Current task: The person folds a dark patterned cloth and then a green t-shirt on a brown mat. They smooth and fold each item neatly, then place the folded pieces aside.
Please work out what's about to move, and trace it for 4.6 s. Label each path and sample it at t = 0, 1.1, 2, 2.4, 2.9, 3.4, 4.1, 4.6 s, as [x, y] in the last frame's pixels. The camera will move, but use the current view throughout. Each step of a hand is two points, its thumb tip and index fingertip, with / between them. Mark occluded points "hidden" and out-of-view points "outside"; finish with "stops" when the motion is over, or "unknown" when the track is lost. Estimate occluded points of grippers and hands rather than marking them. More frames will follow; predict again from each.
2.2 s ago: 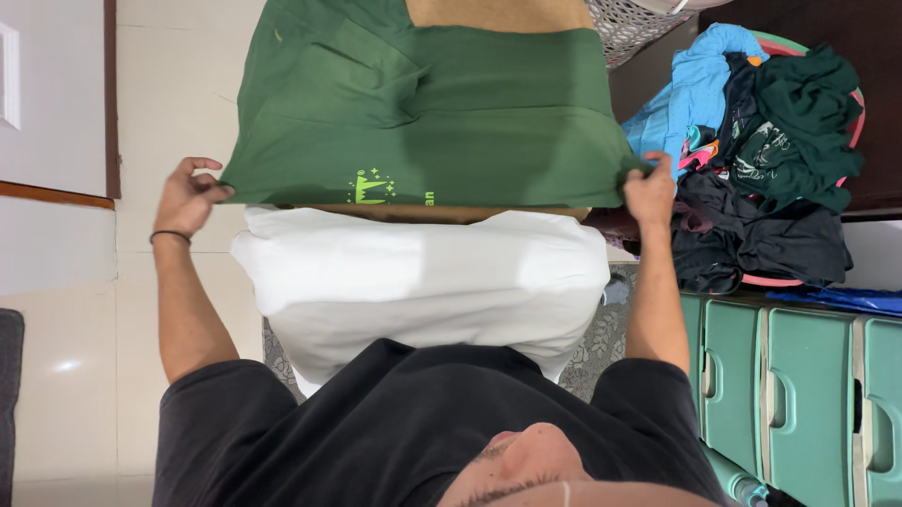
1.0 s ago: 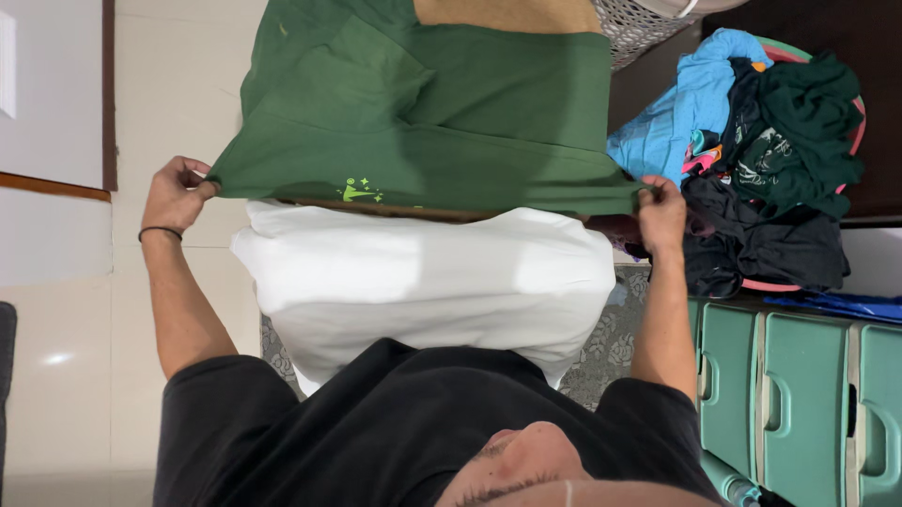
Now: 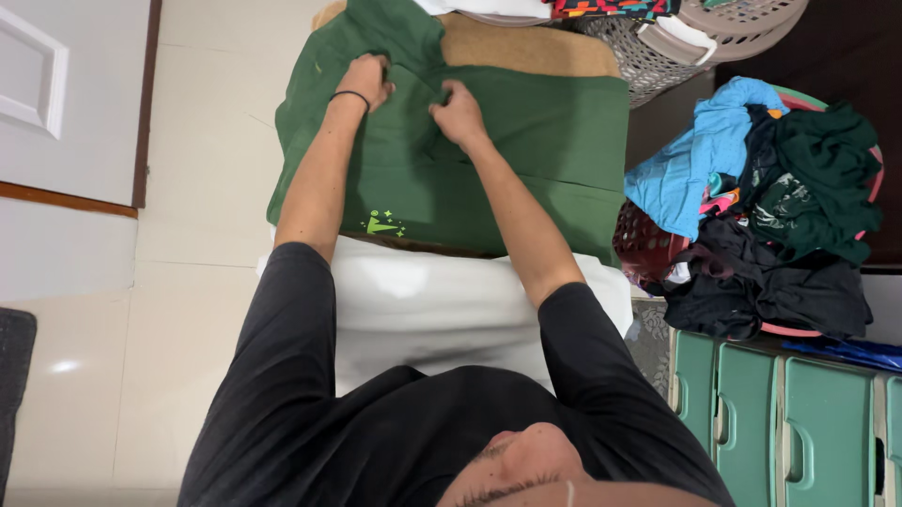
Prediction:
green t-shirt: [451, 155] [444, 147] [449, 147] [449, 147] [441, 160] [448, 143] [445, 171] [447, 177]
left hand: [392, 89]/[385, 66] [330, 146]/[330, 117] [364, 183]/[355, 141] [345, 75]/[337, 46] outside outside [291, 132]/[286, 102] [294, 154]/[300, 132]
right hand: [430, 108]/[444, 84] [389, 164]/[387, 132] [381, 189]/[402, 143] [554, 78]/[547, 77] [617, 103]/[621, 71] [655, 102]/[653, 82] [631, 204]/[629, 191] [637, 189]/[634, 187]

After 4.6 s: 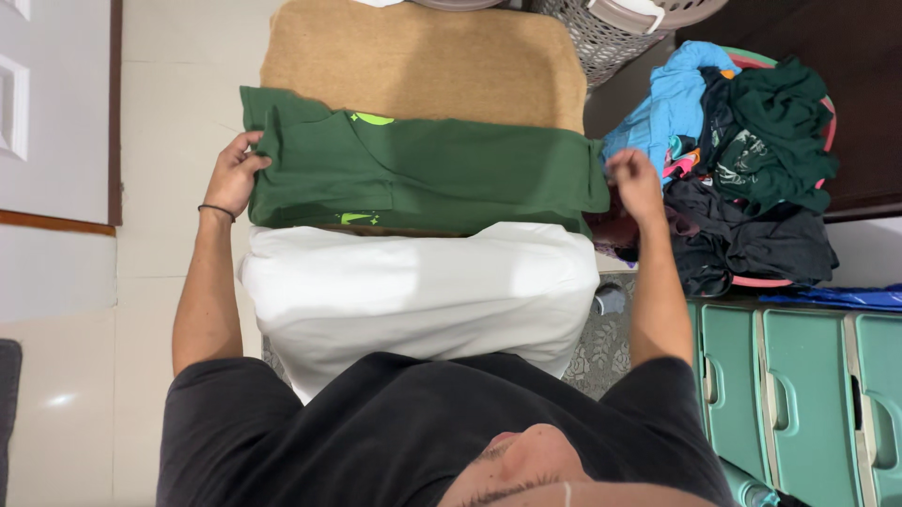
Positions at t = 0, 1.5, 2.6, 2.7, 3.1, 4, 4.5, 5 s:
left hand: [264, 159]/[268, 136] [247, 156]/[252, 153] [265, 156]/[272, 149] [273, 153]/[278, 154] [257, 133]/[261, 135] [233, 114]/[228, 108] [260, 125]/[251, 105] [322, 166]/[315, 132]
right hand: [612, 165]/[610, 162] [611, 134]/[621, 127] [386, 183]/[397, 175] [388, 179]/[399, 175] [391, 194]/[390, 185] [358, 181]/[348, 152] [349, 148]/[344, 130] [520, 102]/[527, 89]

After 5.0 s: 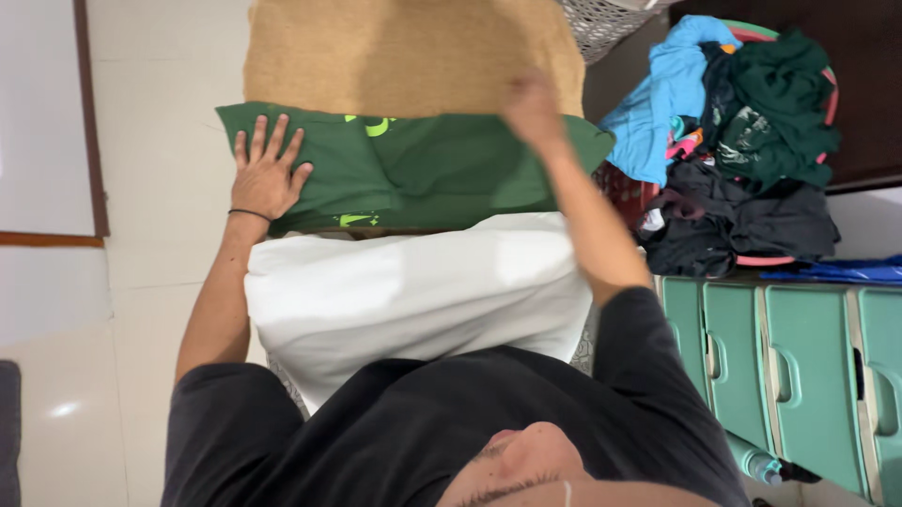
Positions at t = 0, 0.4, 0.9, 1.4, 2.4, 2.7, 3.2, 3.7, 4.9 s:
green t-shirt: [411, 169] [412, 171] [418, 164] [433, 164] [375, 157] [376, 159] [375, 159] [377, 158] [425, 139]
left hand: [309, 167]/[300, 133] [351, 138]/[349, 105] [476, 183]/[482, 168] [471, 137]/[475, 142] [400, 110]/[394, 118] [399, 109]/[388, 115] [392, 96]/[377, 107] [384, 100]/[376, 95] [498, 149]/[485, 111]
right hand: [510, 91]/[516, 77] [586, 173]/[571, 181] [601, 158]/[590, 157] [604, 130]/[605, 109] [451, 214]/[450, 204] [446, 200]/[447, 191] [479, 126]/[503, 113] [485, 117]/[504, 110] [550, 104]/[558, 100]

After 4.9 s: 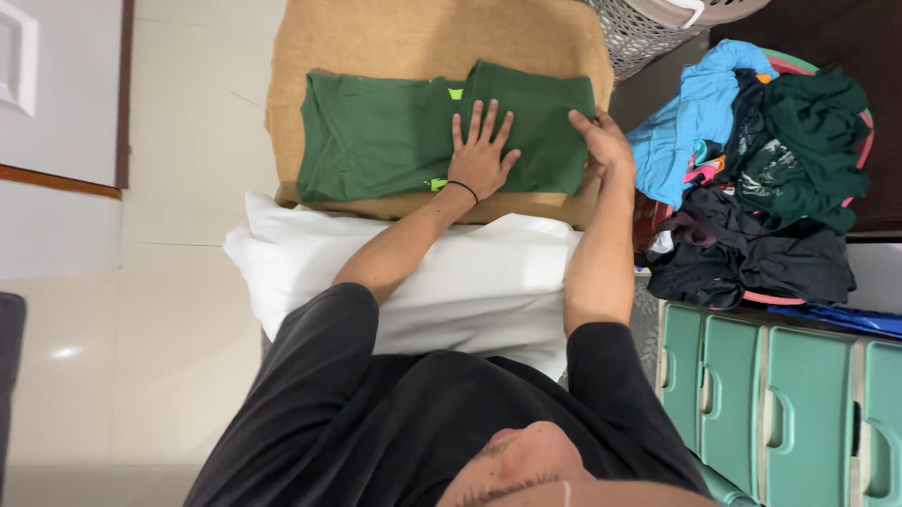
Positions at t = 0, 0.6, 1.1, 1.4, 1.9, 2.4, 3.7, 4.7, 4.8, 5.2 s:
green t-shirt: [445, 134] [440, 131] [372, 130] [377, 128] [374, 132] [374, 139] [376, 128] [448, 146] [450, 146] [451, 137]
left hand: [516, 154]/[509, 114] [485, 116]/[482, 92] [331, 99]/[329, 84] [330, 102]/[320, 79] [394, 140]/[386, 129] [404, 151]/[394, 146] [369, 122]/[343, 85] [405, 102]/[397, 99] [415, 102]/[403, 105] [408, 88]/[409, 85]
right hand: [576, 116]/[584, 113] [550, 90]/[559, 53] [351, 128]/[353, 109] [398, 148]/[409, 101] [436, 82]/[436, 75] [436, 81]/[435, 76] [418, 107]/[412, 107] [493, 132]/[505, 119] [505, 122]/[523, 116] [518, 125]/[533, 114]

